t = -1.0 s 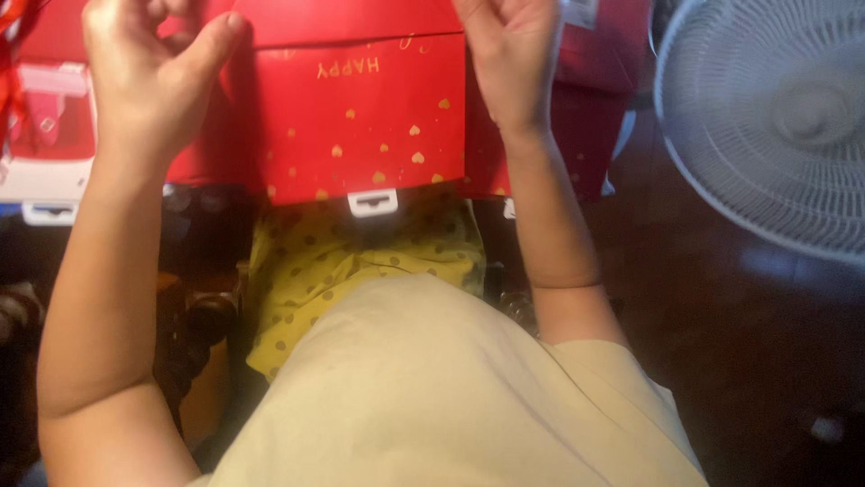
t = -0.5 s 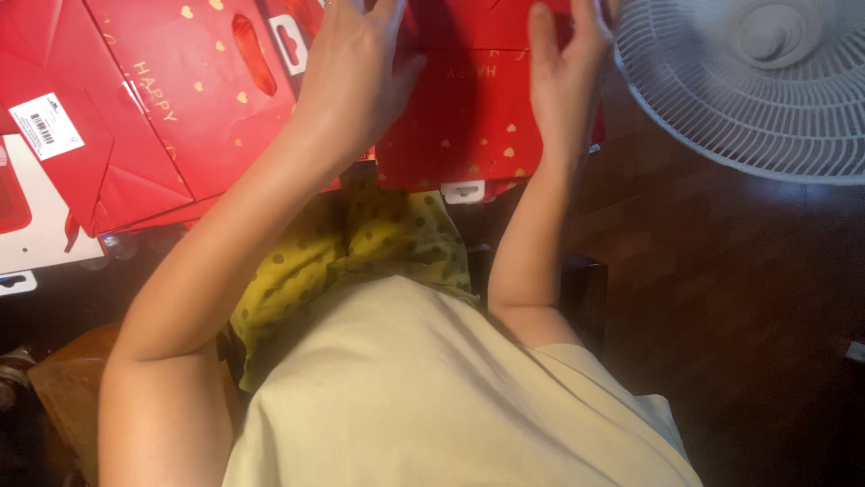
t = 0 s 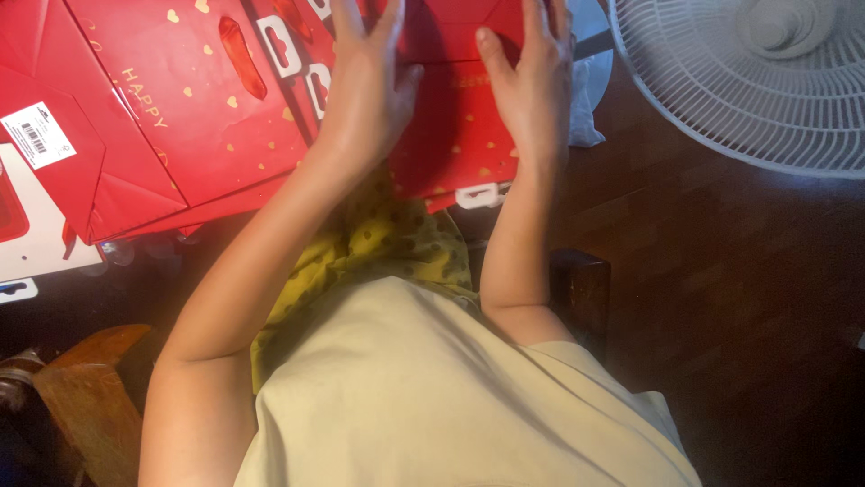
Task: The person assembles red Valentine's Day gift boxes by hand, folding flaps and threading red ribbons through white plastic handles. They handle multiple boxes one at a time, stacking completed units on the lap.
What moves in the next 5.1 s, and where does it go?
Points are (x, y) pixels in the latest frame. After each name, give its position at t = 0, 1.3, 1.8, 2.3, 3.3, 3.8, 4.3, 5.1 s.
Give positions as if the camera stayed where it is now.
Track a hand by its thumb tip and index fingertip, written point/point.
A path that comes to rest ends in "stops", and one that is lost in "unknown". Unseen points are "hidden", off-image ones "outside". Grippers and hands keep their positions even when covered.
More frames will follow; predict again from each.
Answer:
red gift bag with gold hearts: (462, 78) (455, 47) stops
red gift bag with gold hearts: (142, 108) (117, 133) (176, 150) (165, 155) (123, 167) (131, 163) (165, 151) (167, 155)
red ribbon handle: (242, 57) hidden hidden hidden hidden (210, 117) (206, 117) (200, 115)
right hand: (467, 3)/outside (288, 88)/(258, 60) (254, 126)/(224, 74) (270, 114)/(234, 62) (287, 117)/(290, 86) (290, 111)/(291, 81) (269, 126)/(249, 97) (263, 109)/(253, 95)

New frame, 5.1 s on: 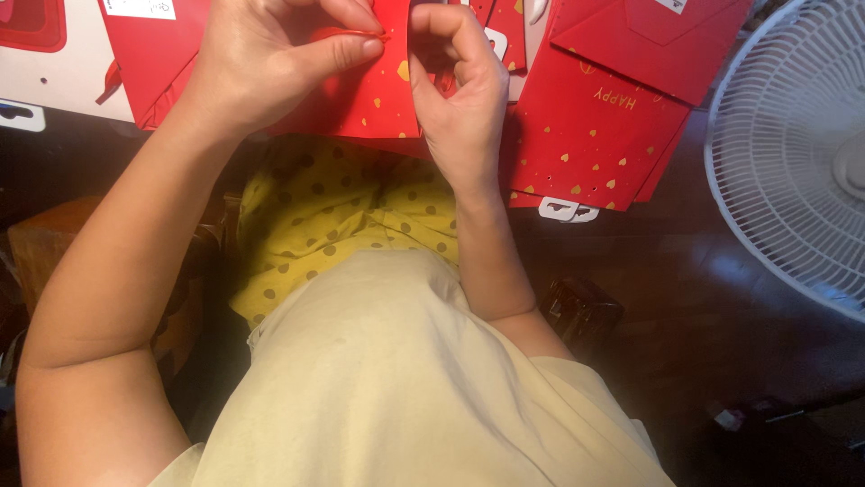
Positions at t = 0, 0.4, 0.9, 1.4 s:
red ribbon handle: (349, 34) (364, 30) (369, 33) (374, 24)
right hand: (406, 52)/(409, 36) (412, 45)/(418, 45) (417, 50)/(423, 53) (405, 52)/(410, 45)

